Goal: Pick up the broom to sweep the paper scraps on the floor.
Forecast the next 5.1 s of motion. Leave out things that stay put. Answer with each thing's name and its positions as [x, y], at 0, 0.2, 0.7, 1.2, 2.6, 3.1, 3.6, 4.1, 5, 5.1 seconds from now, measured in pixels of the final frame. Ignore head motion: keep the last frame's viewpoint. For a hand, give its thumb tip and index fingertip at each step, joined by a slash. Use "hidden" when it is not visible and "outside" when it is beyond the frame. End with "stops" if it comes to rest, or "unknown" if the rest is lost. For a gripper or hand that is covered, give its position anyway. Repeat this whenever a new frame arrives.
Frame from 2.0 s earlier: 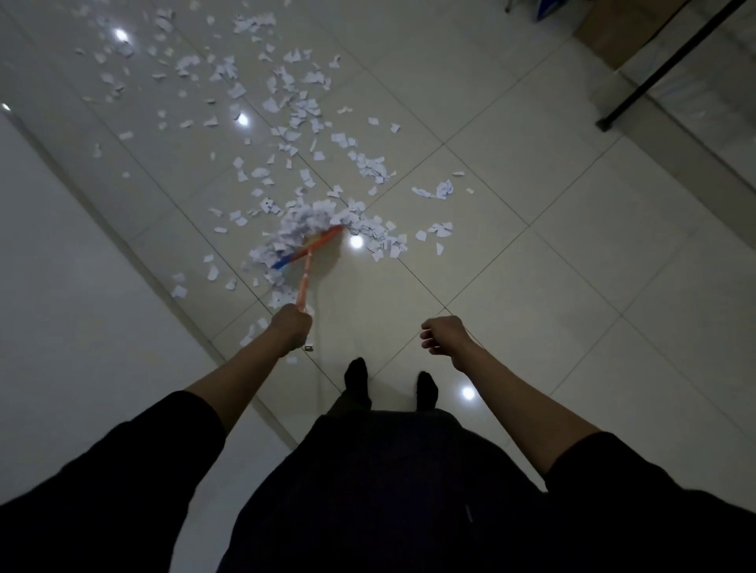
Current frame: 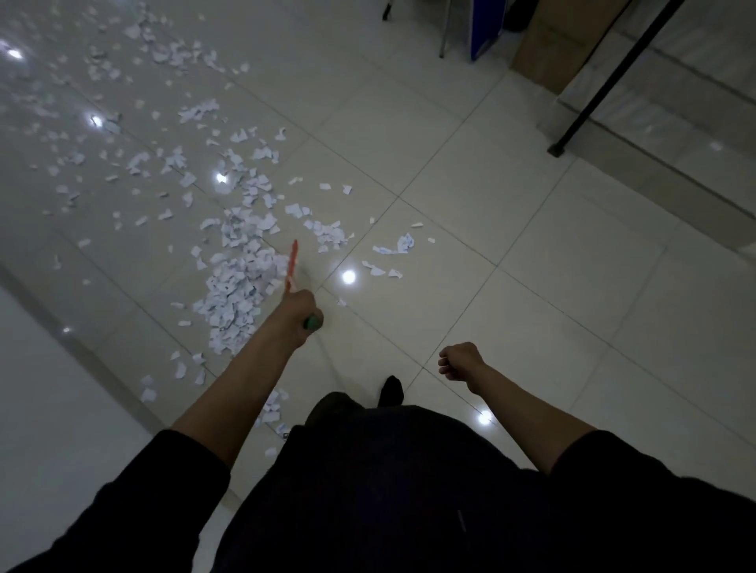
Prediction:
orange-handled broom with multicolored bristles: [291, 274] [360, 282] [454, 233] [374, 198] [352, 103] [265, 72] [277, 92] [310, 175] [287, 187] [289, 200]
pile of white paper scraps: [240, 287] [240, 287] [240, 287] [240, 287] [240, 287] [238, 240] [233, 253] [233, 253] [229, 266] [232, 260]
left hand: [313, 317]/[317, 310] [342, 307]/[350, 300] [425, 250]/[428, 249] [355, 224]/[360, 219] [346, 125]/[353, 122] [306, 103]/[305, 97] [318, 99]/[324, 105] [353, 221]/[356, 218] [387, 293]/[389, 289] [384, 294]/[386, 290]
right hand: [443, 358]/[441, 359] [451, 347]/[448, 350] [477, 316]/[476, 317] [468, 234]/[466, 238] [467, 164]/[466, 165] [407, 100]/[407, 106] [307, 113]/[310, 116] [345, 147]/[351, 149] [333, 177]/[333, 174] [334, 183]/[332, 180]

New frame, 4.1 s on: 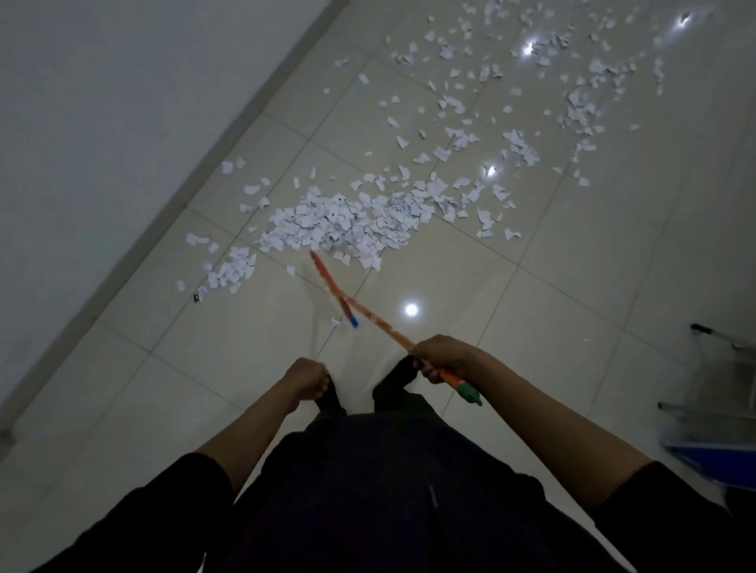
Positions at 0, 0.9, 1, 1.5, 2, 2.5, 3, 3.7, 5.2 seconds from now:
orange-handled broom with multicolored bristles: [372, 318] [359, 292] [339, 298] [173, 354] [162, 266] [242, 176] [122, 213] [104, 172] [155, 53]
pile of white paper scraps: [348, 222] [339, 220] [344, 222] [344, 219] [344, 219] [361, 197] [372, 188] stops
left hand: [326, 375]/[329, 379] [244, 428]/[245, 431] [242, 426]/[242, 429] [202, 418]/[203, 420] [122, 356]/[122, 358] [118, 325]/[116, 325] [118, 298]/[116, 298] [46, 274]/[50, 276] [82, 136]/[76, 129]
right hand: [411, 355]/[413, 361] [381, 342]/[383, 342] [369, 346]/[371, 344] [241, 364]/[235, 364] [205, 284]/[200, 282] [260, 212]/[262, 215] [176, 241]/[174, 236] [144, 187]/[138, 182] [186, 70]/[176, 66]

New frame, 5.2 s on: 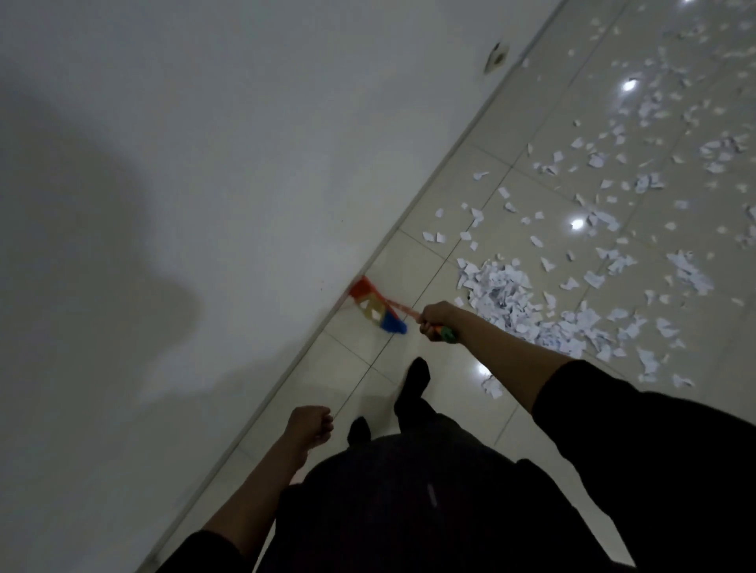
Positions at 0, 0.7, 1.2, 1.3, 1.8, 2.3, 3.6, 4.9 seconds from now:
orange-handled broom with multicolored bristles: [396, 306] [549, 272] [605, 388] [597, 407] [519, 339] [588, 246] [629, 359] outside
pile of white paper scraps: [514, 305] [514, 305] [514, 305] [514, 305] [514, 305] [608, 189] [540, 222] [540, 222]
left hand: [330, 416]/[331, 419] [429, 315]/[432, 321] [478, 280]/[479, 282] [480, 277]/[480, 279] [466, 247]/[472, 242] [462, 237]/[466, 233] [496, 242]/[499, 242] [662, 289]/[664, 294]
right hand: [425, 324]/[420, 326] [557, 348]/[559, 352] [554, 427]/[546, 428] [541, 436]/[534, 438] [497, 357]/[499, 348] [558, 277]/[557, 272] [603, 372]/[612, 363] outside

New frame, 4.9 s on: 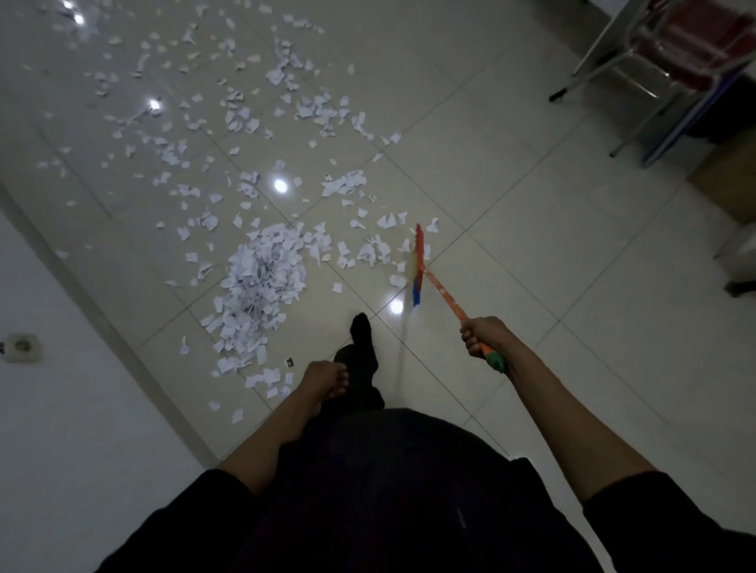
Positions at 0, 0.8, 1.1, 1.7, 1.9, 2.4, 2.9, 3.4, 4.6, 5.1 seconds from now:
orange-handled broom with multicolored bristles: [439, 289] [354, 198] [353, 159] [460, 151] [444, 142] [338, 71] [291, 81] [298, 234] [246, 271] [174, 222]
pile of white paper scraps: [260, 287] [260, 287] [260, 287] [260, 287] [260, 287] [260, 287] [260, 287] [260, 287] [228, 224] [170, 158]
left hand: [344, 369]/[348, 374] [352, 288]/[354, 290] [357, 254]/[359, 256] [369, 214]/[372, 209] [361, 201]/[364, 195] [357, 154]/[360, 155] [324, 114]/[341, 122] [336, 231]/[333, 229] [277, 277]/[271, 268] [210, 244]/[206, 236]
right hand: [465, 330]/[463, 330] [378, 228]/[375, 227] [395, 201]/[392, 202] [479, 177]/[476, 176] [461, 160]/[457, 154] [373, 94]/[370, 92] [333, 97]/[338, 100] [324, 160]/[336, 169] [324, 183]/[332, 189] [258, 178]/[265, 185]

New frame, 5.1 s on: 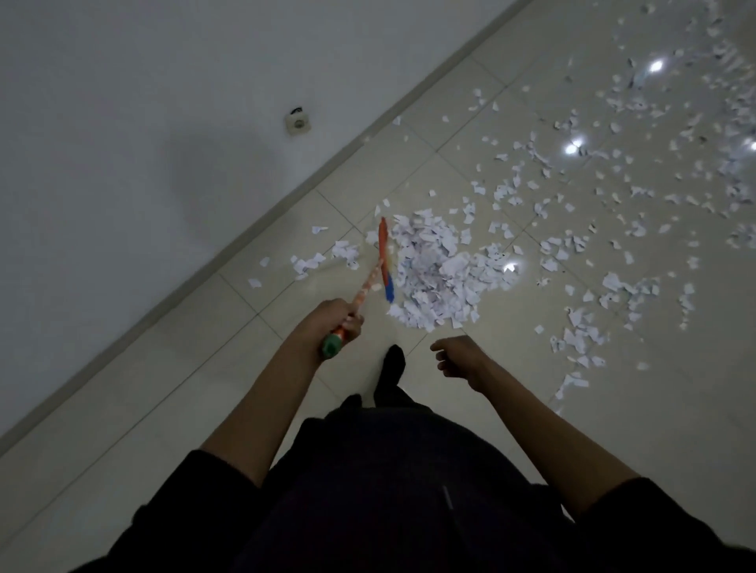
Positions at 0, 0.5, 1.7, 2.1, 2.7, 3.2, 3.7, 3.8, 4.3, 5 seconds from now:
orange-handled broom with multicolored bristles: [371, 280] [239, 287] [330, 160] [348, 187] [373, 223] [497, 193] [458, 228] [435, 247] [416, 298] [559, 217]
pile of white paper scraps: [437, 269] [440, 266] [440, 266] [440, 266] [440, 266] [486, 248] [499, 246] [499, 246] [499, 246] [537, 233]
left hand: [351, 316]/[358, 312] [263, 309]/[270, 305] [317, 195]/[320, 190] unknown
right hand: [436, 347]/[433, 352] [397, 298]/[396, 303] [387, 304]/[386, 310] [398, 302]/[396, 305] [501, 340]/[499, 343] [560, 367]/[559, 369] [540, 333]/[540, 334] [537, 337]/[537, 339] [524, 378]/[523, 381] [569, 411]/[569, 414]

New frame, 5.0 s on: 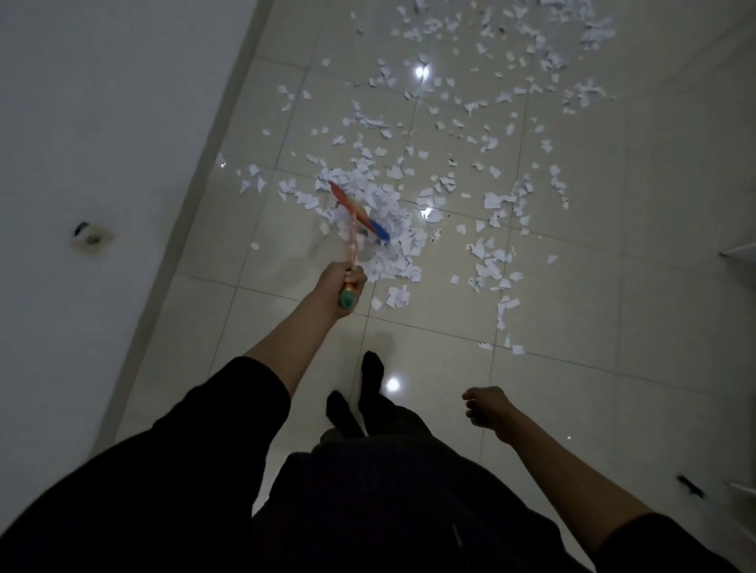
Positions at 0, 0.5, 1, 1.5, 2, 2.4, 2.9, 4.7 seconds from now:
orange-handled broom with multicolored bristles: [353, 236] [397, 243] [431, 243] [421, 297] [383, 232] [363, 138] [409, 154] [500, 128]
pile of white paper scraps: [378, 225] [368, 198] [368, 198] [368, 198] [368, 198] [358, 157] [359, 141] [359, 141]
left hand: [352, 276]/[352, 266] [370, 275]/[378, 273] [399, 262]/[398, 265] [371, 224]/[367, 230] [307, 197]/[308, 197] [283, 191]/[284, 194] [332, 184]/[333, 187] [438, 202]/[441, 206]
right hand: [465, 401]/[466, 404] [423, 309]/[416, 319] [408, 250]/[389, 262] [400, 315]/[401, 308] [367, 235]/[361, 229] [361, 177]/[361, 168] [407, 207]/[404, 203] [501, 179]/[503, 175]

